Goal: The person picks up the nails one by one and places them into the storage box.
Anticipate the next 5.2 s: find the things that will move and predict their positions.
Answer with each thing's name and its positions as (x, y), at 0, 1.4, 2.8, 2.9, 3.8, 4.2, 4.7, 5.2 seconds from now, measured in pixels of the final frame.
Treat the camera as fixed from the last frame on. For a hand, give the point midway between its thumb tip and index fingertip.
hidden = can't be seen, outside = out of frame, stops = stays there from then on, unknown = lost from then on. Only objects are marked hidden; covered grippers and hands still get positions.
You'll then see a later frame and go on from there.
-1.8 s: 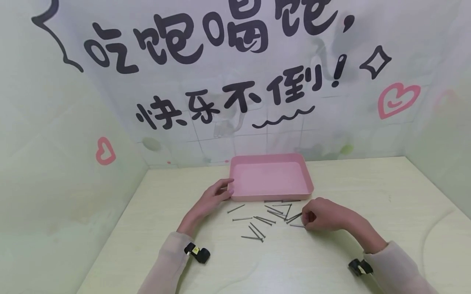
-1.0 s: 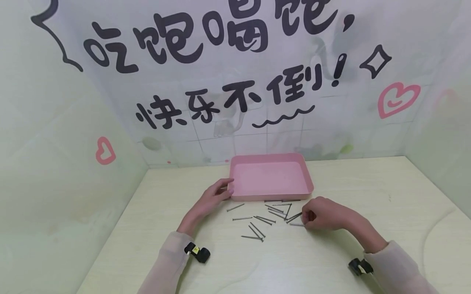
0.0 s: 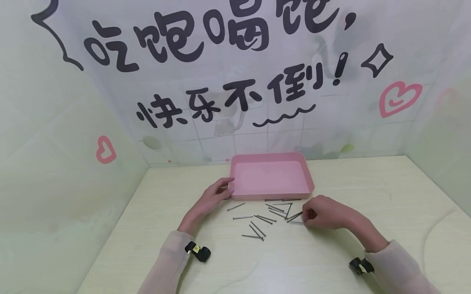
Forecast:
thin dark metal nail: (297, 223) (294, 212) (296, 201) (296, 200) (294, 195) (294, 193) (294, 191) (294, 189)
right hand: (300, 223) (294, 213) (297, 204) (297, 204) (296, 199) (295, 197) stops

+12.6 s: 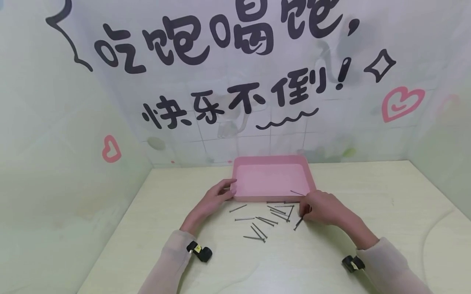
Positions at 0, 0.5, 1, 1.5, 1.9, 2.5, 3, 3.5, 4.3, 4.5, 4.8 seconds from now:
thin dark metal nail: (299, 223) (297, 221) (297, 221) (296, 221) (295, 215) (293, 210) (292, 207) (292, 206) (292, 203) stops
right hand: (295, 217) (297, 216) (298, 216) (297, 216) (296, 215) (295, 211) (294, 208) (294, 207) (294, 204) stops

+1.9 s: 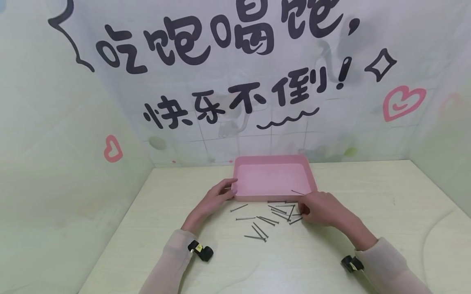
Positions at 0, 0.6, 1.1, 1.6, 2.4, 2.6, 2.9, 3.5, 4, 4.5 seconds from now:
thin dark metal nail: (296, 215) (294, 209) (293, 206) (293, 205) (293, 202) (293, 201) (293, 199) (295, 195) (296, 191) (297, 189)
right hand: (297, 214) (295, 210) (294, 208) (294, 206) (294, 203) (294, 203) (294, 201) (294, 198) (295, 195) (295, 193)

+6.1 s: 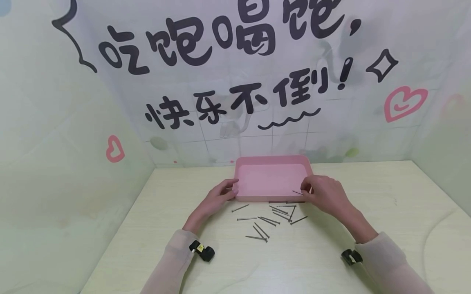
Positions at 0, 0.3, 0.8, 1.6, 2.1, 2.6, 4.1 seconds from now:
right hand: (297, 192) (295, 196) (295, 206) (293, 219) (296, 220) (297, 221) (301, 222)

